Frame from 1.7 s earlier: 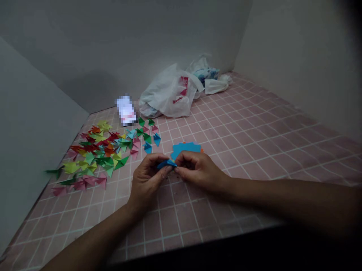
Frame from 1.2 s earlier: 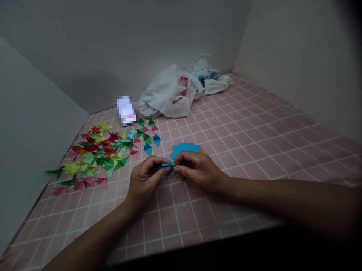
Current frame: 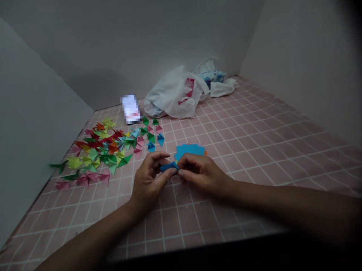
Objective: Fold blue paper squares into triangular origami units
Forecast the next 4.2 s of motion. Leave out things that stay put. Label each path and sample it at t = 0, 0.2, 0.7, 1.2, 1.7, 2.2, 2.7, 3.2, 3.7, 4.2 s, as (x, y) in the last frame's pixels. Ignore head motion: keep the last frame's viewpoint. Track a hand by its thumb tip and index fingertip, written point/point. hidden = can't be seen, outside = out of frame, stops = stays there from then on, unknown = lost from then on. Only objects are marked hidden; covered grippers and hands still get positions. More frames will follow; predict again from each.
blue folded origami paper: (169, 167) (171, 171) (172, 166) (172, 164) (170, 161) (171, 165) (169, 165) (170, 168) (171, 169) (174, 173)
left hand: (173, 169)/(168, 157) (172, 172)/(172, 159) (173, 169)/(167, 156) (174, 168)/(171, 169) (175, 165)/(174, 168) (179, 169)/(175, 174) (177, 168)/(172, 171) (178, 171)/(175, 173) stops
right hand: (178, 172)/(180, 174) (176, 173)/(178, 172) (179, 169)/(181, 172) (178, 165)/(179, 169) (178, 166)/(178, 167) (178, 168)/(181, 171) (179, 170)/(180, 170) (179, 169)/(181, 170) (180, 168)/(181, 170) (181, 169)/(182, 174)

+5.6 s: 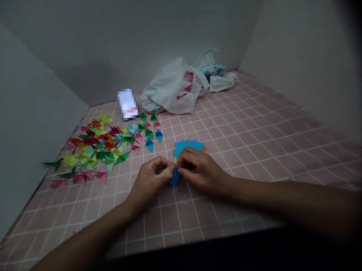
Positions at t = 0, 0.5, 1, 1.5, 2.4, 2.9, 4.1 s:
blue folded origami paper: (175, 175) (175, 175) (176, 174) (169, 171) (174, 167) (174, 159) (175, 161)

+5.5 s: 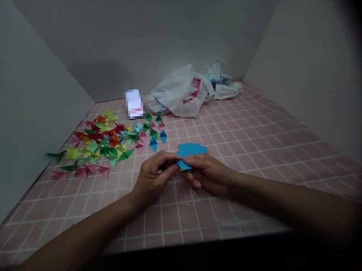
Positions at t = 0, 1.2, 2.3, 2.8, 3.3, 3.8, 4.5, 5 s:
blue folded origami paper: (183, 165) (181, 166) (179, 158) (177, 161) (179, 167) (182, 169) (179, 162) (178, 159)
left hand: (178, 166)/(181, 161) (179, 165)/(174, 168) (178, 163)/(174, 163) (175, 162)/(173, 158) (175, 162)/(174, 167) (175, 162)/(173, 172) (172, 158)/(173, 167) (171, 157)/(170, 166)
right hand: (180, 158)/(183, 168) (182, 162)/(185, 166) (182, 159)/(187, 163) (180, 164)/(186, 170) (181, 164)/(185, 169) (183, 159)/(190, 173) (182, 160)/(188, 171) (184, 154)/(189, 169)

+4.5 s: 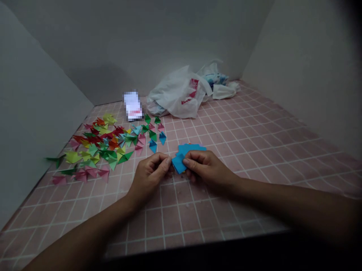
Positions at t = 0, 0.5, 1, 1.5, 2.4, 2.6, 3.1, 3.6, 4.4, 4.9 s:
left hand: (172, 159)/(173, 168) (170, 158)/(170, 168) (172, 157)/(169, 167) (171, 157)/(168, 167) (179, 164)/(175, 168) (179, 166)/(174, 171) (176, 160)/(174, 165) (178, 162)/(173, 167) (177, 162)/(173, 168) (177, 165)/(172, 168)
right hand: (181, 161)/(188, 172) (183, 155)/(189, 169) (183, 158)/(186, 168) (181, 161)/(188, 168) (182, 161)/(186, 165) (180, 163)/(185, 164) (181, 159)/(186, 165) (182, 157)/(187, 165) (181, 162)/(185, 165) (182, 163)/(185, 167)

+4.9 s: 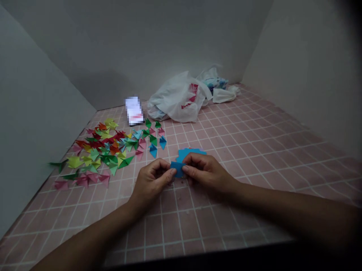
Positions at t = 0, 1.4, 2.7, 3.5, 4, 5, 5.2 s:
blue folded origami paper: (178, 169) (178, 170) (178, 164) (178, 168) (178, 170) (181, 175) (181, 177)
left hand: (177, 171)/(172, 174) (177, 172)/(173, 165) (175, 165)/(174, 163) (178, 172)/(174, 167) (178, 171)/(174, 169) (179, 174)/(180, 174) (179, 174)/(182, 176)
right hand: (181, 169)/(185, 173) (182, 171)/(185, 172) (180, 169)/(179, 168) (179, 173)/(179, 170) (179, 171)/(184, 171) (182, 169)/(186, 174) (182, 170)/(186, 175)

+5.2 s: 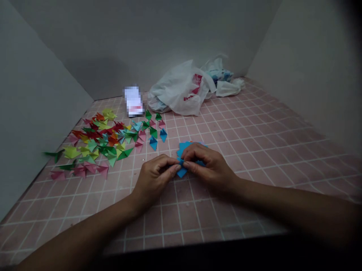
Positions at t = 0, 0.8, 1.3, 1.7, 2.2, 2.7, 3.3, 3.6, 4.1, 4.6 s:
left hand: (180, 166)/(183, 168) (178, 167)/(180, 173) (176, 161)/(176, 166) (175, 161)/(176, 165) (179, 167)/(178, 164) (177, 164)/(175, 167) stops
right hand: (183, 163)/(187, 168) (182, 167)/(186, 171) (183, 164)/(185, 169) (184, 167)/(185, 171) (184, 167)/(188, 172) (184, 167)/(186, 174) stops

